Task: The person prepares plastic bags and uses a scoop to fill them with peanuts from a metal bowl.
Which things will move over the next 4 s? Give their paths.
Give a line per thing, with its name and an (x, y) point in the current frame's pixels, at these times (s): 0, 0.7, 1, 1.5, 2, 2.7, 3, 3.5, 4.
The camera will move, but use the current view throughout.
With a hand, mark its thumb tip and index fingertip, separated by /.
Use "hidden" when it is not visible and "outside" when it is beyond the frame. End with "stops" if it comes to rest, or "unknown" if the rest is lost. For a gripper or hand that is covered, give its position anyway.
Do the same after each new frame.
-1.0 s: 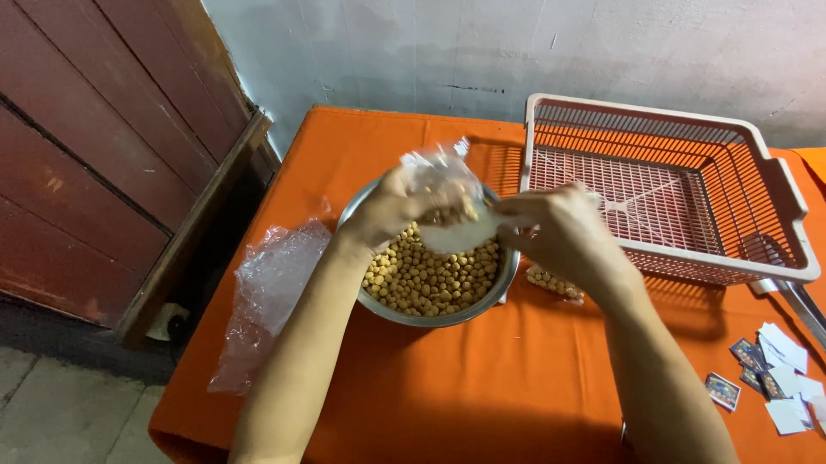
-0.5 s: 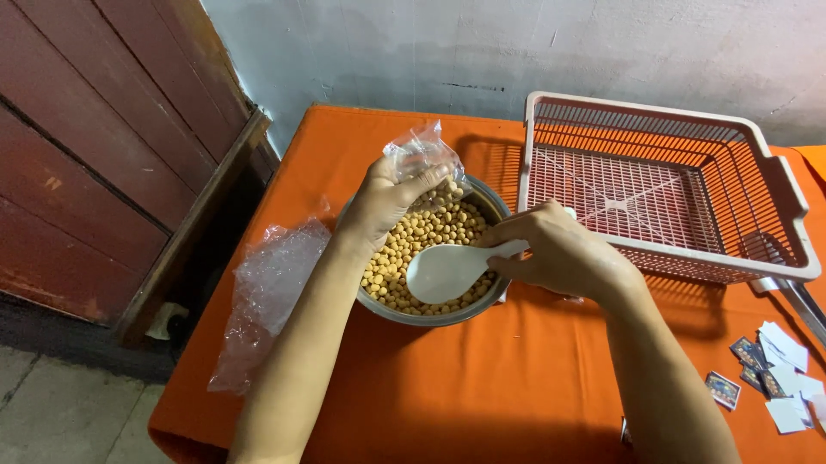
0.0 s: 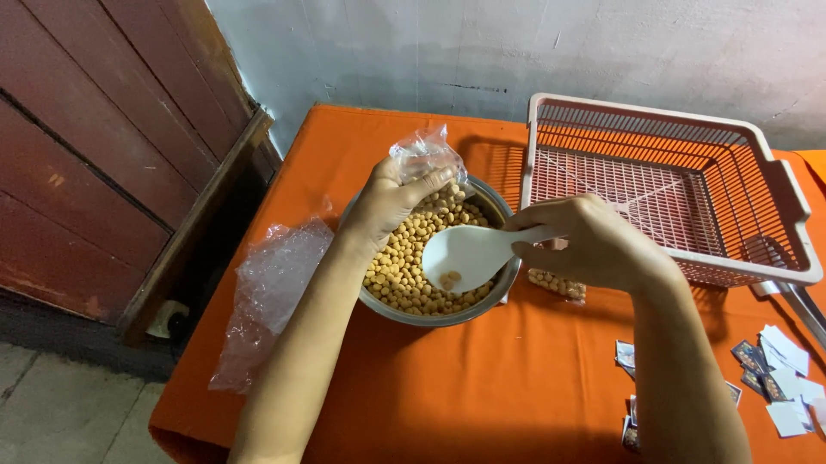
white plastic scoop: (472, 253) (487, 166) (486, 215) (445, 268) (454, 262) (506, 159) (507, 154) (447, 274) (463, 248)
clear plastic bag partly filled with peanuts: (430, 171) (459, 215) (450, 197) (433, 173) (431, 173) (461, 220) (459, 210) (429, 170) (430, 169)
left hand: (453, 165)/(444, 150) (486, 228)/(493, 211) (473, 213)/(474, 184) (455, 169)/(448, 149) (453, 171)/(447, 154) (474, 236)/(484, 217) (482, 230)/(491, 205) (456, 171)/(443, 141) (447, 172)/(442, 130)
right hand: (524, 252)/(507, 237) (524, 193)/(531, 170) (515, 216)/(513, 206) (476, 269)/(464, 254) (493, 263)/(479, 244) (546, 185)/(548, 155) (543, 178)/(545, 164) (479, 273)/(463, 258) (500, 248)/(487, 229)

